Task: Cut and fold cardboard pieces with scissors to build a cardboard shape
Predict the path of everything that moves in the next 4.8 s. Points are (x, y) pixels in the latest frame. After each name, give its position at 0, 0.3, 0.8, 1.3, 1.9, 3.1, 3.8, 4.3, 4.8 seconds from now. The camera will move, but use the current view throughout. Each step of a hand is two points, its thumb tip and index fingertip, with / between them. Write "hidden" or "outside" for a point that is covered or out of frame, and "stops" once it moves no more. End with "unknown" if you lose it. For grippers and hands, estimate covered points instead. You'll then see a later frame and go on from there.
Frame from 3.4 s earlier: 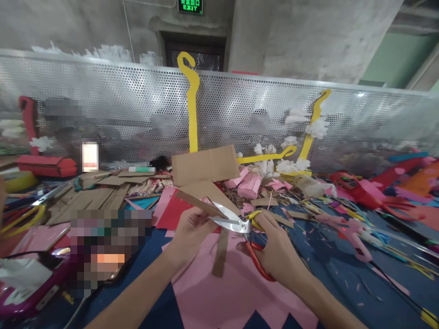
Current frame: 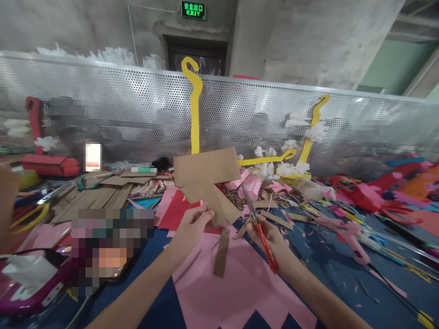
scissors with red and yellow handles: (257, 227) (256, 230) (255, 232) (253, 232) (248, 232) (248, 233) (251, 232) (251, 232) (243, 234)
brown cardboard strip: (215, 210) (214, 209) (203, 217) (210, 217) (211, 219) (206, 214) (213, 222) (211, 222) (195, 204)
left hand: (217, 210)/(216, 221) (216, 208)/(219, 212) (207, 202)/(214, 201) (212, 203)/(216, 208) (220, 208)/(216, 208) (210, 204)/(209, 199) (217, 209)/(220, 208) (218, 214)/(221, 211) (210, 205)/(206, 199)
right hand: (244, 228)/(249, 229) (242, 230)/(246, 232) (241, 234)/(246, 235) (238, 236)/(246, 235) (235, 244)/(244, 232) (235, 241)/(246, 233) (238, 238)/(244, 231) (238, 238)/(243, 231) (239, 244)/(234, 236)

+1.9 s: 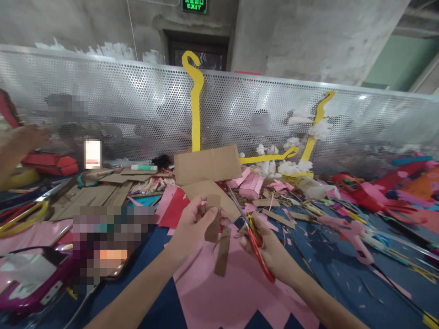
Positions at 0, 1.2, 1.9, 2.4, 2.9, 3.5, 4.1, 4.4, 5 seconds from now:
scissors with red and yellow handles: (250, 231) (250, 232) (253, 231) (253, 231) (245, 233) (235, 244) (232, 244) (232, 242) (238, 239)
brown cardboard strip: (213, 218) (207, 213) (215, 220) (213, 221) (196, 202) (203, 209) (200, 208) (200, 208) (198, 206)
left hand: (222, 207)/(218, 207) (211, 203)/(211, 198) (219, 208)/(222, 207) (219, 212)/(222, 209) (211, 203)/(208, 197) (222, 207)/(217, 207) (219, 206)/(217, 206) (220, 207)/(217, 206) (216, 204)/(213, 204)
right hand: (237, 243)/(246, 231) (237, 240)/(248, 232) (240, 237)/(246, 230) (240, 236)/(245, 230) (242, 243)/(236, 235) (230, 276)/(223, 255) (228, 273)/(224, 259) (227, 274)/(226, 263) (242, 274)/(225, 247)

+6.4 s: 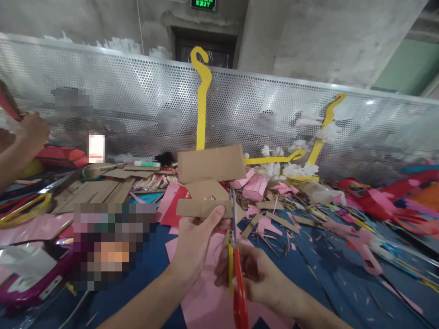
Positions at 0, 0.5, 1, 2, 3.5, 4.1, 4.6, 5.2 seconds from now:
scissors with red and yellow handles: (235, 250) (252, 239) (256, 233) (255, 234) (261, 232) (254, 232) (256, 233) (265, 228)
brown cardboard strip: (204, 208) (201, 207) (206, 194) (211, 201) (213, 203) (212, 203) (213, 202) (220, 207)
left hand: (223, 208)/(220, 208) (223, 207)/(221, 209) (226, 209)/(226, 204) (236, 219)/(236, 211) (235, 220)/(238, 215) (235, 218)/(237, 212) (235, 222)/(238, 214) (235, 217)/(233, 209)
right hand: (232, 294)/(225, 268) (237, 255)/(238, 249) (249, 240)/(258, 235) (252, 241)/(260, 239) (257, 235)/(270, 242) (248, 239)/(260, 237) (248, 238)/(265, 243) (249, 230)/(259, 233)

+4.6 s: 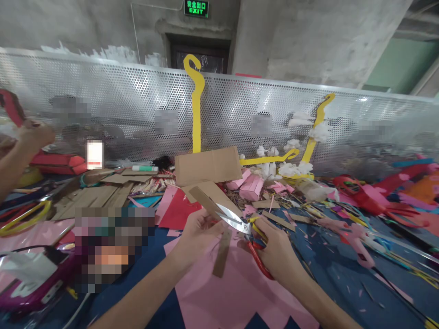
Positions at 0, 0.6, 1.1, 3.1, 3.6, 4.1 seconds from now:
scissors with red and yellow handles: (249, 231) (258, 225) (254, 216) (267, 227) stops
brown cardboard strip: (208, 203) (214, 207) (213, 214) (192, 214) (194, 217) (202, 226)
brown cardboard strip: (222, 254) (222, 254) (222, 254) hidden (239, 230) (246, 239)
left hand: (228, 221)/(232, 213) (228, 216)/(227, 209) (224, 211)/(221, 220) (202, 197)/(201, 204) (205, 201)/(204, 211) (215, 218)/(213, 231)
right hand: (243, 236)/(259, 241) (244, 229)/(254, 232) (252, 224)/(253, 223) unknown

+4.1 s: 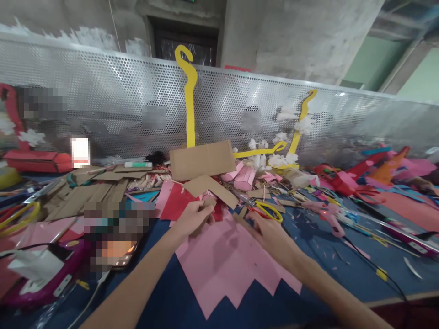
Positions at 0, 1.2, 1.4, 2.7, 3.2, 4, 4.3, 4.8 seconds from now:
brown cardboard strip: (202, 215) (201, 220) (202, 216) (215, 223) (214, 226) (222, 226) stops
brown cardboard strip: (244, 223) (236, 252) (237, 216) (215, 231) (216, 234) (220, 235) stops
left hand: (214, 207)/(213, 219) (213, 207)/(210, 215) (214, 206)/(211, 215) (205, 239)/(214, 215) (212, 242)/(219, 221) (209, 225)/(212, 228) (208, 224)/(211, 228) (206, 224)/(207, 228)
right hand: (247, 233)/(242, 230) (248, 253)/(246, 257) (246, 218)/(245, 220) (231, 219)/(227, 220) (225, 223)/(220, 226) (241, 221)/(234, 220) (242, 222)/(235, 223) (241, 222)/(235, 224)

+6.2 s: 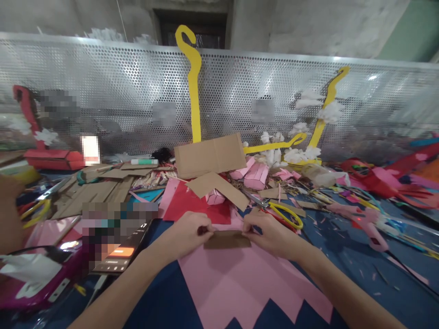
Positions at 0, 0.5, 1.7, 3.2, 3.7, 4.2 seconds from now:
brown cardboard strip: (228, 233) (227, 232) (228, 231) (224, 210) stops
left hand: (213, 231)/(210, 239) (213, 231)/(211, 237) (209, 228)/(213, 234) (212, 215)/(212, 218) (212, 214)/(211, 215) (211, 215)/(211, 214)
right hand: (247, 232)/(249, 237) (244, 231)/(247, 234) (250, 225)/(242, 226) (376, 244)/(383, 248) (374, 224)/(376, 228) unknown

